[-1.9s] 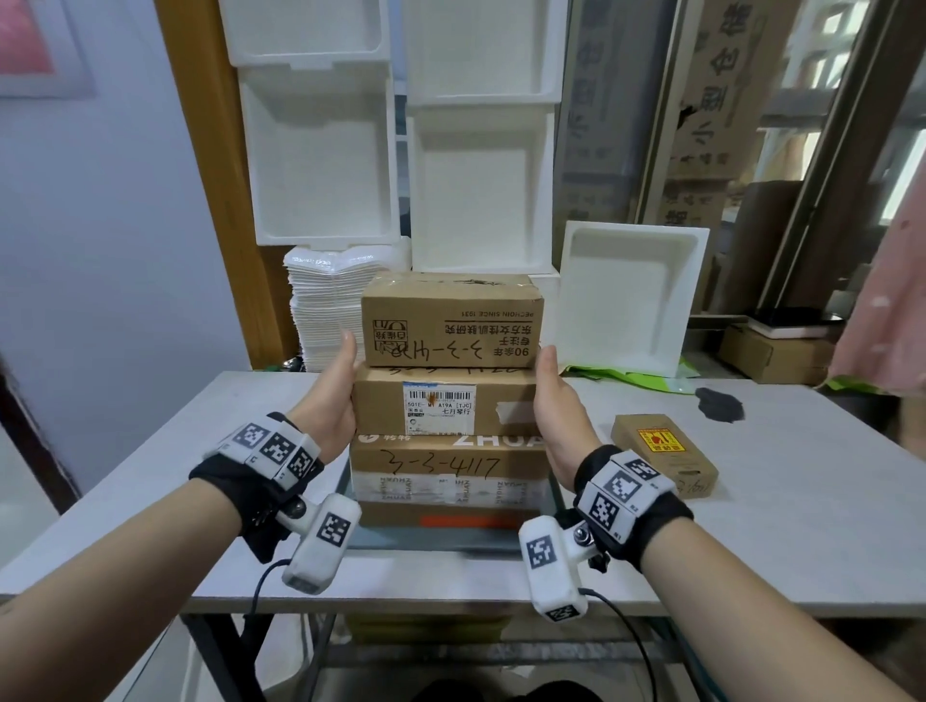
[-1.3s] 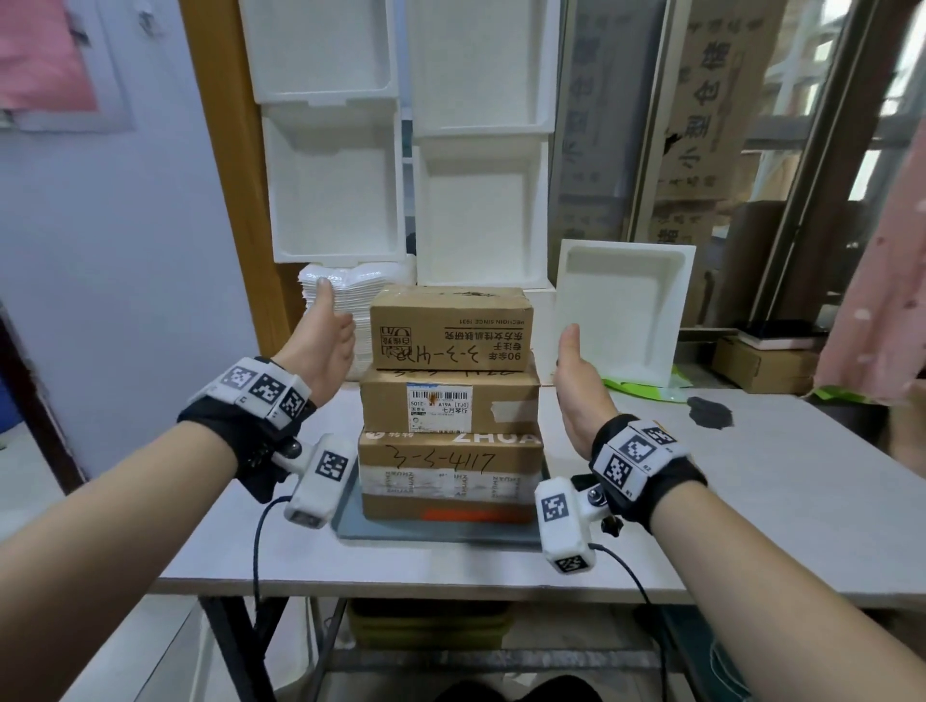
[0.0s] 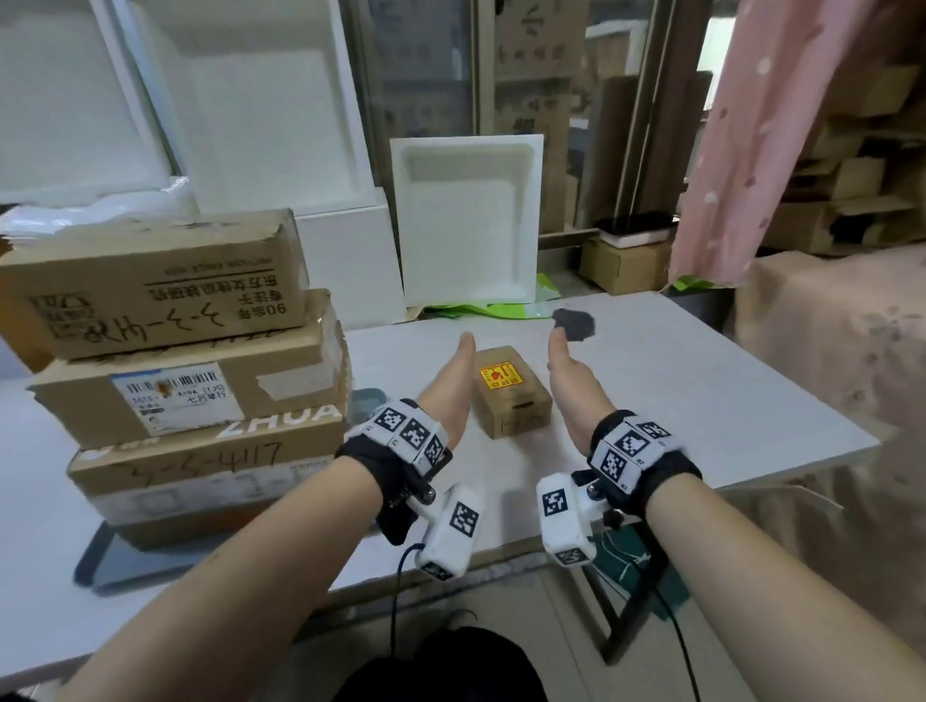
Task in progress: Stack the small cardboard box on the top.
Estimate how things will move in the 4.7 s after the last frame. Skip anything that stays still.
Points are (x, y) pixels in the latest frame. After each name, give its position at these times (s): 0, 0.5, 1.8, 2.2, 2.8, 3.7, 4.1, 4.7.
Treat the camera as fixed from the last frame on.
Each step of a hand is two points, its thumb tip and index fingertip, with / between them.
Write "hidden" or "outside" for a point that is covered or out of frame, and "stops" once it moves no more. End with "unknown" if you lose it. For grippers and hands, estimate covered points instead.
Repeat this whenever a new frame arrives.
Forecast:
small cardboard box with yellow sticker: (509, 391) (502, 352) (117, 200) (120, 210) (151, 196) (137, 194) (148, 193) (148, 193)
left hand: (470, 333)/(482, 364) (467, 308)/(520, 327) outside/(61, 180) (6, 84)/(89, 167) outside/(67, 175) outside/(63, 178) outside/(88, 236) outside/(27, 192)
right hand: (557, 326)/(548, 352) (544, 304)/(509, 339) (119, 146)/(133, 168) (138, 170)/(153, 171) (222, 179)/(244, 158) (178, 156)/(201, 198) (222, 160)/(241, 212) (221, 129)/(255, 182)

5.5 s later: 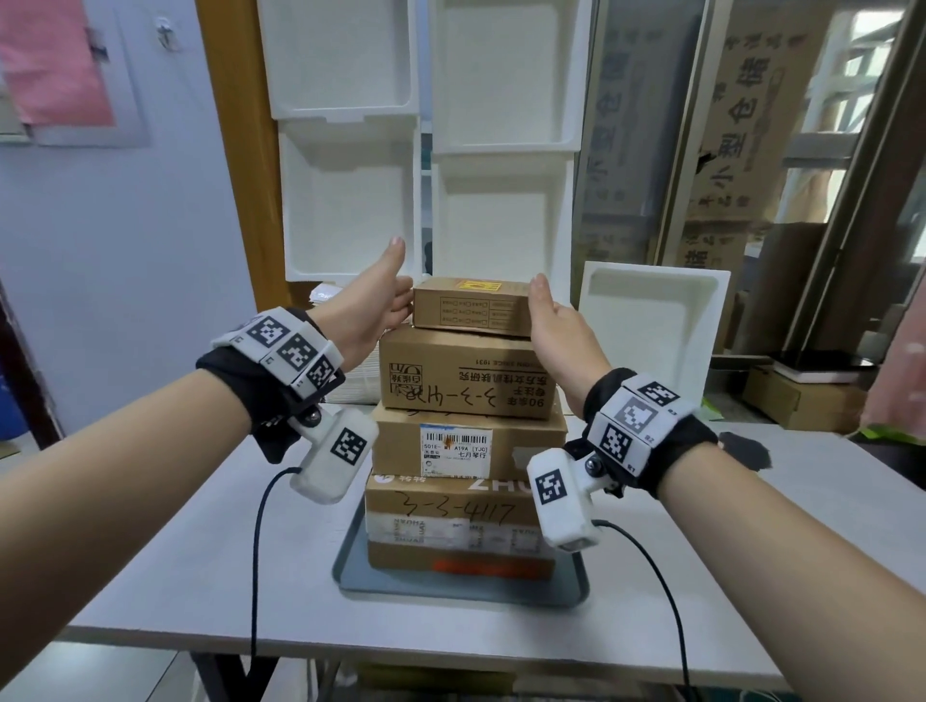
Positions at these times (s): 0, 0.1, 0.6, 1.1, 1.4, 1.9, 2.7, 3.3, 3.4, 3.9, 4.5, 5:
small cardboard box with yellow sticker: (473, 307) (470, 307) (467, 309) (535, 306) stops
left hand: (400, 238)/(409, 285) (405, 239)/(414, 290) (395, 246)/(413, 292) (328, 311)/(347, 341) (337, 426)/(345, 457) (364, 449)/(381, 482) (401, 439)/(409, 462) (424, 433)/(470, 444) (424, 431)/(469, 443) (420, 377)/(464, 393) (429, 377)/(475, 394) (433, 380)/(477, 399)
right hand: (532, 266)/(511, 299) (527, 269)/(505, 301) (527, 279)/(500, 311) (602, 322)/(585, 347) (607, 426)/(593, 460) (600, 456)/(559, 495) (635, 449)/(594, 474) (628, 448)/(580, 463) (628, 448)/(578, 463) (636, 392)/(583, 408) (625, 396)/(581, 410) (626, 392)/(580, 408)

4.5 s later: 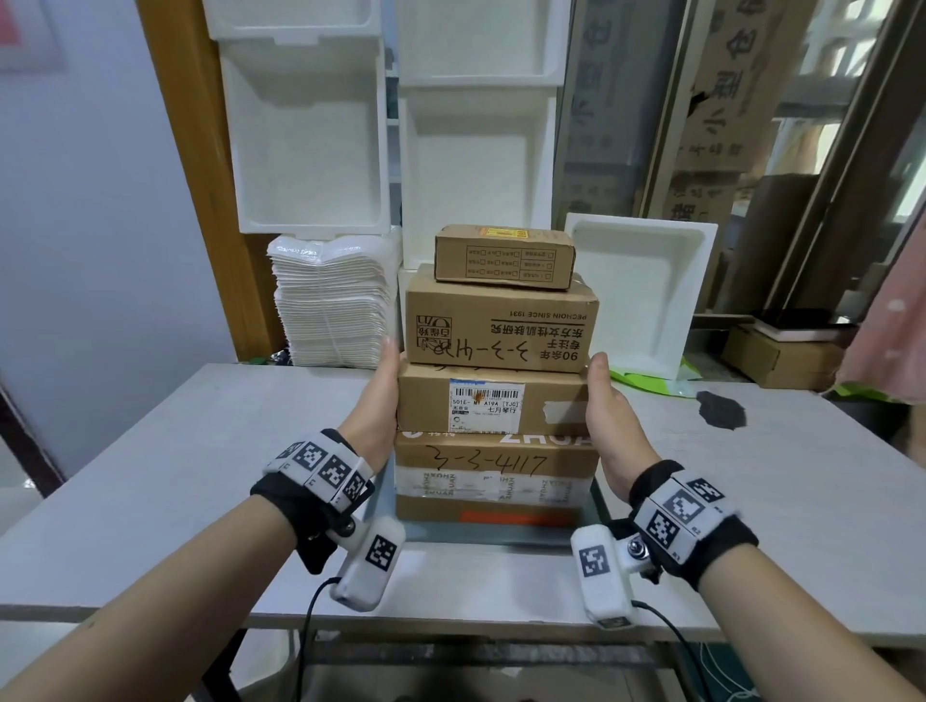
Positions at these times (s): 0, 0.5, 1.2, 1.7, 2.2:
left hand: (391, 336)/(443, 354) (395, 339)/(445, 359) (402, 314)/(446, 323) (381, 284)/(405, 288) (418, 224)/(449, 234)
right hand: (601, 355)/(556, 370) (602, 350)/(555, 368) (602, 321)/(571, 334) (619, 301)/(585, 312) (601, 236)/(549, 258)

